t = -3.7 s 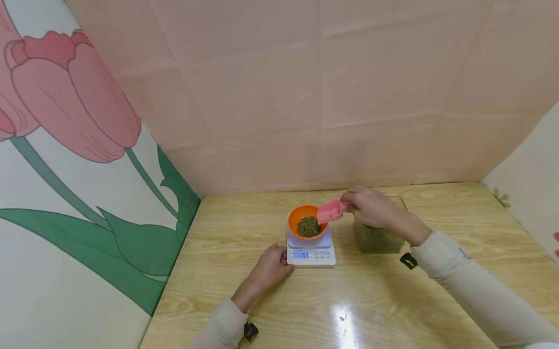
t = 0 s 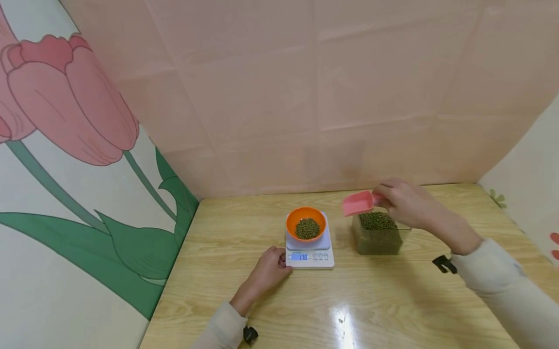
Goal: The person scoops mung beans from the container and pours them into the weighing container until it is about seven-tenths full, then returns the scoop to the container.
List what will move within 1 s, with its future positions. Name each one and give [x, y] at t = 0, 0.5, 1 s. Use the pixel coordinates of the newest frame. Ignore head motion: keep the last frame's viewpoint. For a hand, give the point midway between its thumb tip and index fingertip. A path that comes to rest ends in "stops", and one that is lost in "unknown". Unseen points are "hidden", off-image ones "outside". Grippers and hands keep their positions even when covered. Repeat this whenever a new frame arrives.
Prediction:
pink plastic scoop: [362, 202] [373, 200] [382, 202]
right hand: [385, 200] [394, 198] [404, 199]

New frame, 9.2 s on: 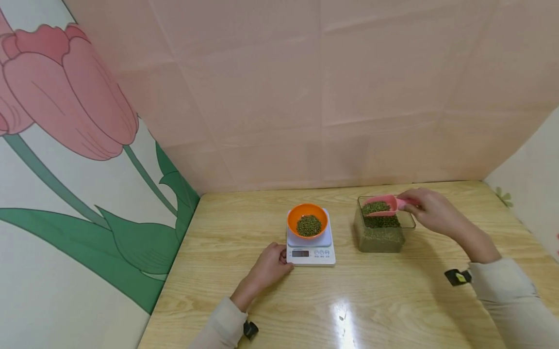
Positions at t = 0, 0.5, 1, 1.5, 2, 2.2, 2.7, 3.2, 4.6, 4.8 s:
pink plastic scoop: [384, 206] [388, 203] [390, 202] [389, 199] [383, 197] [378, 195] [364, 194] [352, 195] [334, 209] [334, 209]
right hand: [410, 204] [413, 203] [415, 201] [415, 199] [408, 197] [403, 195] [389, 194] [375, 194] [353, 207] [353, 206]

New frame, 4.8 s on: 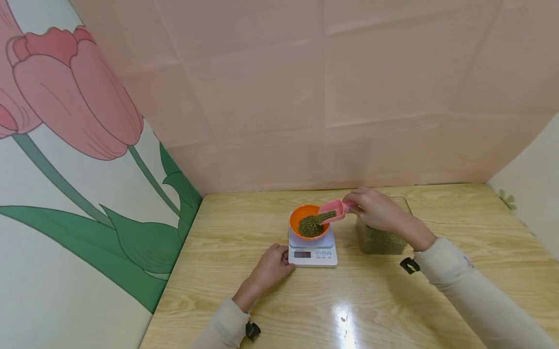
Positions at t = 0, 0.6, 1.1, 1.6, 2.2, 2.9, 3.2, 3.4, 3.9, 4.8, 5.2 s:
pink plastic scoop: [335, 210] [335, 210] [335, 211] [338, 209] [345, 205] [355, 201] [362, 199] [365, 198] [375, 198] [396, 204] [400, 208]
right hand: [355, 207] [355, 207] [355, 206] [358, 204] [367, 202] [378, 196] [384, 196] [388, 195] [398, 196] [419, 198] [421, 203]

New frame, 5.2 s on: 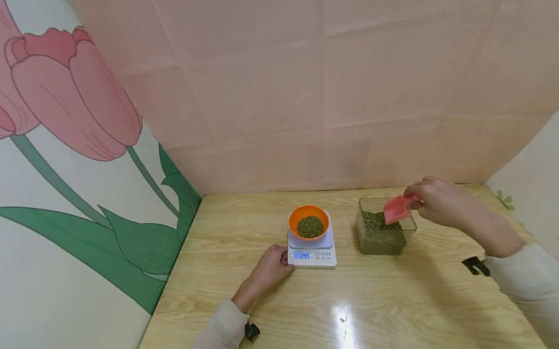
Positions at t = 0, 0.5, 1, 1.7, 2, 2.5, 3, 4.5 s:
pink plastic scoop: [399, 208] [400, 210] [396, 216] [392, 219] stops
right hand: [419, 203] [417, 208] [413, 215] [408, 218] [405, 220] [403, 221] [402, 222] [403, 212]

